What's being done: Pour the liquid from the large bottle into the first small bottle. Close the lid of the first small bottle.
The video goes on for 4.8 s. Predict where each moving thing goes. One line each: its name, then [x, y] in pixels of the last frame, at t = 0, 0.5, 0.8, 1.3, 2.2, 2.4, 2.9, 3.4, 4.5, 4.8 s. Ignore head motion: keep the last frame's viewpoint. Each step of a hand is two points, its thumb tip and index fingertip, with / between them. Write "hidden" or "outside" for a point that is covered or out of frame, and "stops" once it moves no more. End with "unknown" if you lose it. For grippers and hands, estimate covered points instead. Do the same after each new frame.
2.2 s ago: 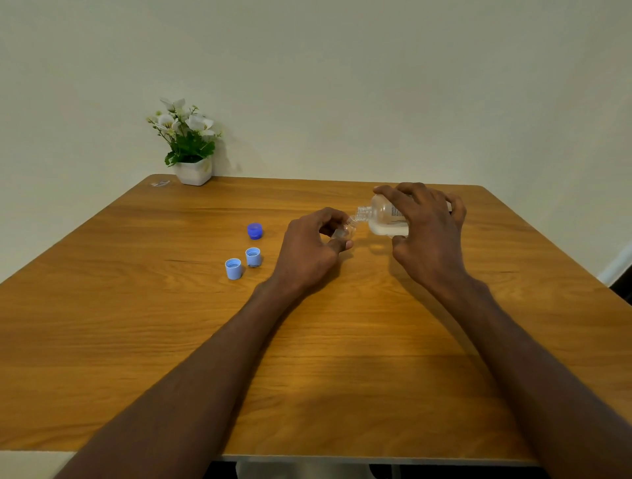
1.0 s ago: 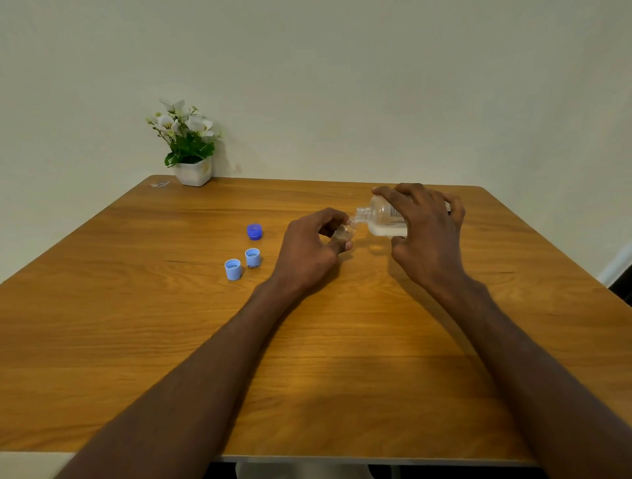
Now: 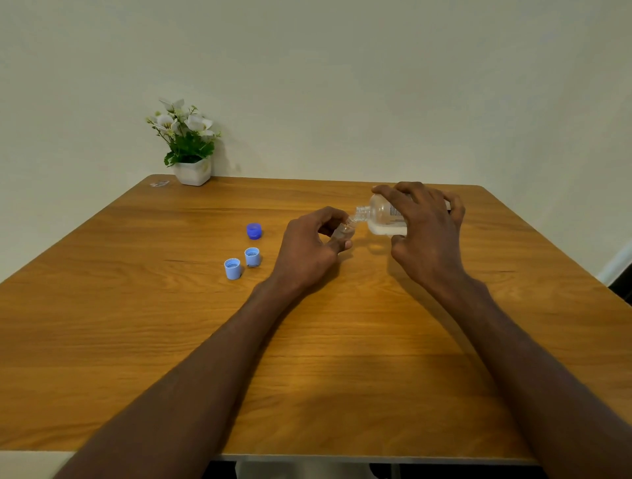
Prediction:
large clear bottle with blue label: [396, 214] [396, 214] [396, 214] [393, 200] [371, 224] [370, 217] stops
small clear bottle: [343, 233] [343, 233] [343, 233] [340, 231] [317, 232] [302, 228] [194, 237] [201, 238] [287, 211] [285, 212]
light blue screw cap: [232, 269] [232, 269] [232, 269] [232, 269] [232, 269] [232, 269] [232, 269] [246, 233] [298, 186] [290, 193]
left hand: [349, 239]/[349, 218] [349, 239]/[349, 218] [351, 239]/[349, 217] [350, 238]/[341, 215] [326, 236]/[319, 220] [312, 231]/[303, 213] [205, 236]/[196, 220] [215, 239]/[201, 218] [291, 210]/[290, 191] [290, 212]/[285, 194]
right hand: [399, 243]/[381, 189] [397, 241]/[382, 188] [396, 242]/[382, 186] [369, 217]/[406, 168] [342, 227]/[394, 177] [356, 212]/[406, 162] [237, 260]/[238, 235] [236, 237]/[244, 223] [300, 195]/[297, 172] [300, 203]/[286, 172]

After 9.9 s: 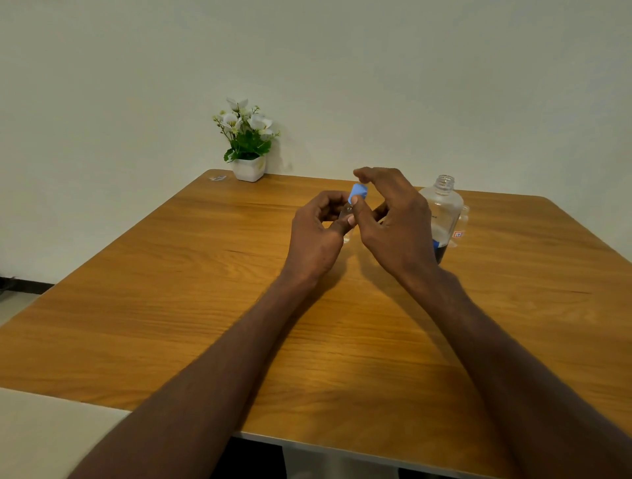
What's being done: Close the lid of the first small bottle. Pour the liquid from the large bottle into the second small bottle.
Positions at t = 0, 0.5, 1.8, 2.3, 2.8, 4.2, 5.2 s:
small clear bottle: [349, 214] [350, 216] [350, 217] [350, 214] [352, 224] [348, 242] [356, 240]
light blue screw cap: [357, 193] [360, 195] [359, 196] [360, 194] [360, 201] [351, 216] [349, 219]
left hand: [351, 216]/[350, 197] [353, 218]/[354, 198] [354, 219]/[355, 198] [353, 219]/[355, 199] [351, 229]/[353, 215] [350, 233]/[344, 207] [400, 241]/[400, 223]
right hand: [357, 196]/[358, 170] [356, 195]/[364, 168] [357, 194]/[363, 187] [356, 192]/[361, 181] [354, 207]/[360, 192] [340, 210]/[353, 190] [406, 225]/[467, 191]

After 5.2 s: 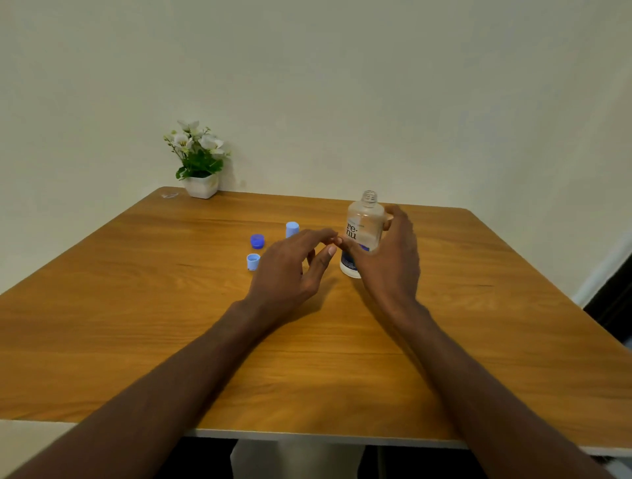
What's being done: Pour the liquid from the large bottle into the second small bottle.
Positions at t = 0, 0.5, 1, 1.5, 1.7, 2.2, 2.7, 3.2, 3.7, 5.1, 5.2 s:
large clear bottle with blue label: [362, 235] [382, 220] [443, 207] [426, 217] [423, 218] [412, 219] [405, 220] [401, 220] [401, 223] [408, 224] [407, 224]
small clear bottle: [390, 234] [390, 234] [390, 234] [389, 238] [378, 239] [362, 240] [364, 235] stops
left hand: [331, 246]/[333, 232] [335, 253]/[338, 243] [395, 238]/[376, 207] [394, 239]/[384, 214] [392, 236]/[385, 231] [369, 240]/[370, 229] [374, 235]/[366, 224] [373, 233]/[359, 215] [368, 233]/[363, 213] stops
right hand: [339, 234]/[389, 204] [365, 208]/[391, 196] [424, 192]/[456, 184] [409, 207]/[436, 194] [404, 209]/[430, 194] [393, 213]/[420, 194] [383, 222]/[410, 198] [381, 234]/[401, 196] [387, 237]/[400, 198] [400, 246]/[393, 201] [399, 246]/[392, 201]

